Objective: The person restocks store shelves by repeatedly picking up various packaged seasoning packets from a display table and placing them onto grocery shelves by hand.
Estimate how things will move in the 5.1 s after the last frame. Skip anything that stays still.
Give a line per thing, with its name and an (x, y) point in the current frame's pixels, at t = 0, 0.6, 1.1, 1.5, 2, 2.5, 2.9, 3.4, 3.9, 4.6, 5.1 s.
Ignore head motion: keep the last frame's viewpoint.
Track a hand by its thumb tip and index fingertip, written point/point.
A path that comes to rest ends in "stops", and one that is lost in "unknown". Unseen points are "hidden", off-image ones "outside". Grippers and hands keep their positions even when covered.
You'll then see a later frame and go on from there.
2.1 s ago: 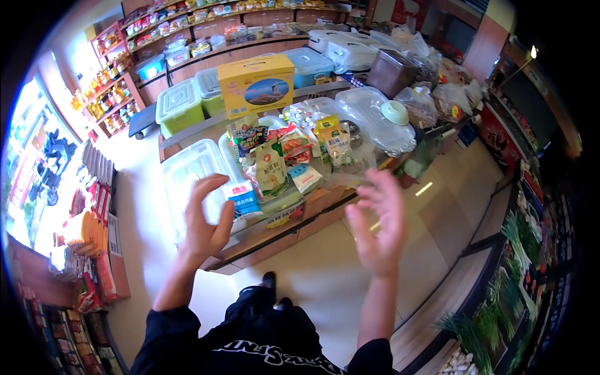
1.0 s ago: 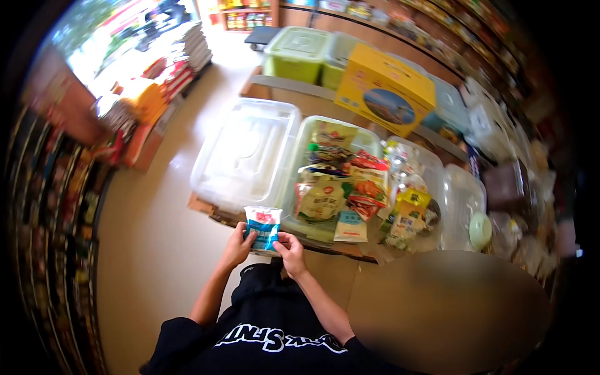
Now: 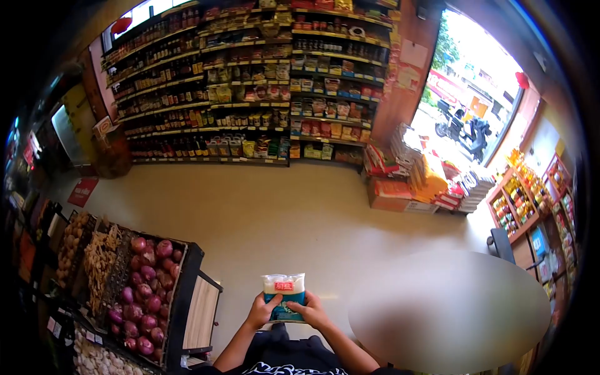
teal and white salt bag: (284, 296) (250, 212) (242, 159) (214, 149) (190, 137) (182, 121) (177, 118) (178, 91) (200, 58) (220, 38) (220, 38)
left hand: (281, 294)/(283, 290) (241, 203)/(247, 206) (235, 156)/(238, 158) (208, 145)/(212, 147) (186, 134)/(190, 137) (177, 119)/(181, 122) (175, 116)/(178, 119) (178, 96)/(180, 96) (200, 65)/(200, 61) (222, 42)/(221, 40) (223, 43)/(220, 41)
right hand: (288, 303)/(289, 293) (253, 207)/(252, 208) (243, 153)/(240, 157) (219, 142)/(216, 150) (196, 132)/(194, 138) (186, 119)/(184, 123) (185, 115)/(184, 120) (184, 91)/(186, 92) (203, 63)/(207, 60) (223, 39)/(228, 38) (226, 41)/(229, 38)

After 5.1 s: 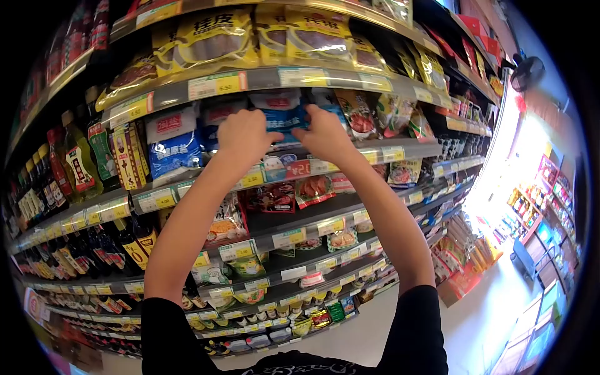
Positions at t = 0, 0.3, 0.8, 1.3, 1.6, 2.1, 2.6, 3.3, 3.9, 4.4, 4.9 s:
teal and white salt bag: (280, 114) (298, 118) stops
left hand: (280, 140)/(255, 128) (351, 244)/(341, 251) (466, 372)/(462, 372) (522, 356)/(519, 355) unknown
right hand: (296, 132)/(306, 114) (388, 250)/(383, 222) (483, 357)/(482, 350) outside unknown

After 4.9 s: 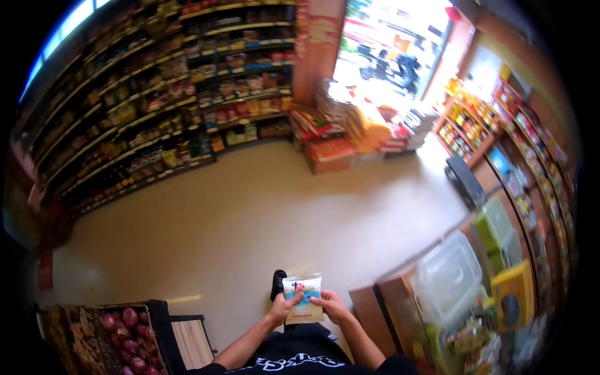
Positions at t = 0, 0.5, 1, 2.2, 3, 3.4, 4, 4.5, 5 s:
white salt bag with light blue band: (303, 299) (197, 193) (152, 141) (116, 52) (120, 44) (119, 44) (118, 45) (116, 44) hidden
left hand: (302, 294)/(304, 290) (191, 189)/(195, 190) (149, 144)/(155, 145) (116, 54)/(115, 53) (122, 42)/(122, 42) (120, 47)/(116, 43) (119, 49)/(119, 47) (108, 59)/(109, 56) (125, 67)/(128, 56)
right hand: (312, 298)/(308, 297) (199, 184)/(201, 194) (152, 137)/(154, 138) (125, 45)/(126, 41) (124, 43)/(128, 41) (124, 46)/(125, 39) (123, 47)/(123, 42) (120, 54)/(121, 47) (137, 63)/(143, 52)

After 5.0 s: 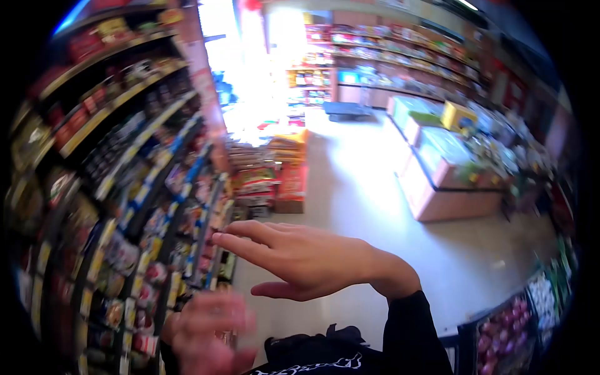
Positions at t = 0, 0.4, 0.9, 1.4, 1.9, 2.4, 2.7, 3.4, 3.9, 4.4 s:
cream and green spouted seasoning pouch: hidden hidden hidden (476, 152) (476, 152) (476, 152) (475, 152) (480, 170) (482, 206) (476, 259)
left hand: (262, 353)/(236, 319) (357, 243)/(353, 236) (445, 182)/(444, 178) (476, 174)/(476, 174) (475, 159)/(474, 160) (477, 151)/(473, 149) (477, 154)/(475, 152) (488, 170)/(484, 171) (494, 204)/(489, 208) (486, 253)/(481, 257)
right hand: (260, 289)/(221, 237) (417, 216)/(411, 188) (452, 196)/(456, 193) (480, 186)/(484, 188) (481, 161)/(483, 161) (481, 152)/(482, 153) (479, 151)/(479, 150) (484, 169)/(481, 168) (486, 202)/(484, 205) (480, 251)/(475, 255)

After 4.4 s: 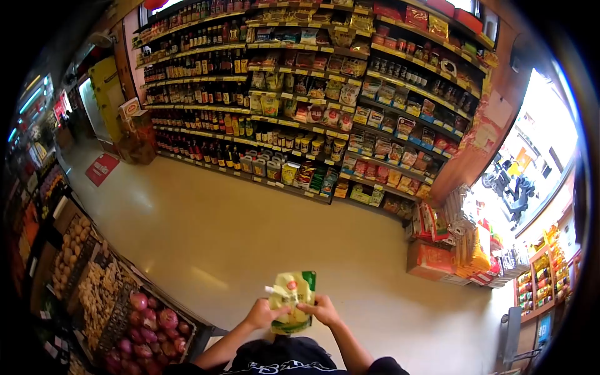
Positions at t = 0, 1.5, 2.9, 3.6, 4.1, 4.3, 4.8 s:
cream and green spouted seasoning pouch: (292, 301) (293, 114) (247, 110) (246, 108) (249, 106) stops
left hand: (288, 309)/(288, 301) (291, 111)/(291, 113) (244, 110)/(244, 111) (242, 109)/(240, 109) (247, 106)/(246, 105) (247, 105)/(246, 105) (252, 107)/(249, 107)
right hand: (298, 306)/(298, 303) (295, 112)/(295, 114) (249, 107)/(249, 110) (250, 106)/(252, 108) (251, 105)/(253, 107) (253, 106)/(255, 107) (258, 111)/(260, 112)

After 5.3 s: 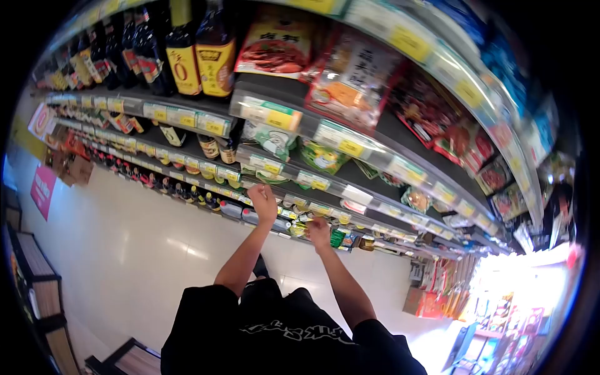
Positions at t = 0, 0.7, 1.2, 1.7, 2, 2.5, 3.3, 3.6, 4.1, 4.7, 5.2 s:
left hand: (269, 187)/(264, 189) (385, 368)/(377, 372) outside outside outside outside outside outside outside outside outside
right hand: (307, 224)/(310, 219) (376, 369)/(372, 367) outside outside outside outside outside outside outside outside outside

